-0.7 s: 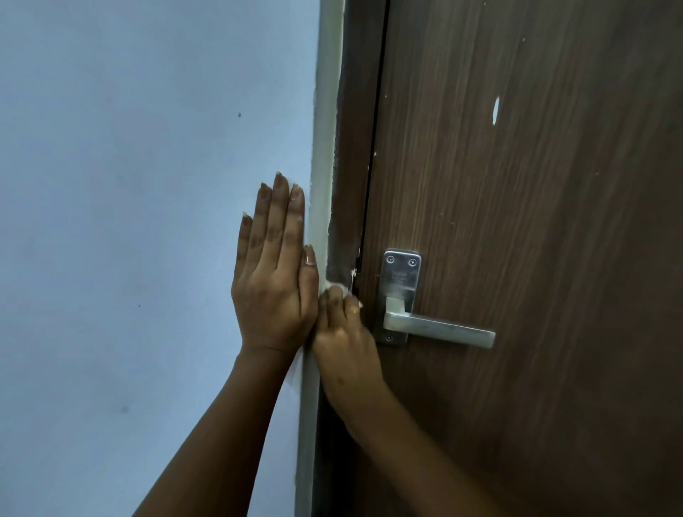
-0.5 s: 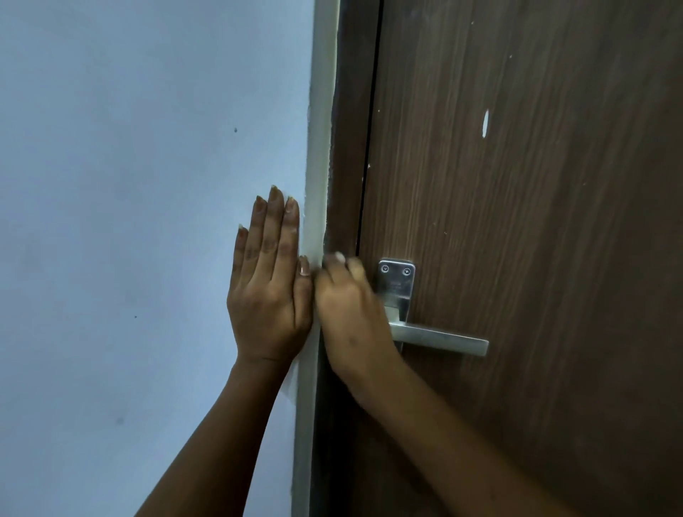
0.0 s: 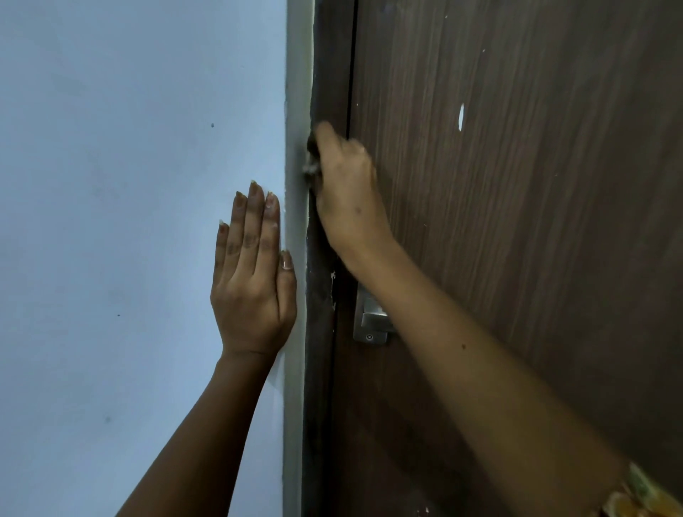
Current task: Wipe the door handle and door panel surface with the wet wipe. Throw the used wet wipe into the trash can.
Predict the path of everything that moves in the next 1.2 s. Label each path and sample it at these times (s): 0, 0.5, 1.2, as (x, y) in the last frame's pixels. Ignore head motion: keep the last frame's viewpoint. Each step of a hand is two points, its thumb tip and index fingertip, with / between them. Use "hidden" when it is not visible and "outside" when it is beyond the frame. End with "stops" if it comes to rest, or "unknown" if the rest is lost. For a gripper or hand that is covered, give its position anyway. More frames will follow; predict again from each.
crumpled white wet wipe: (312, 168) (403, 350) outside
left hand: (275, 248)/(260, 196) (330, 295)/(317, 241) outside
right hand: (331, 166)/(311, 138) (400, 343)/(398, 321) outside

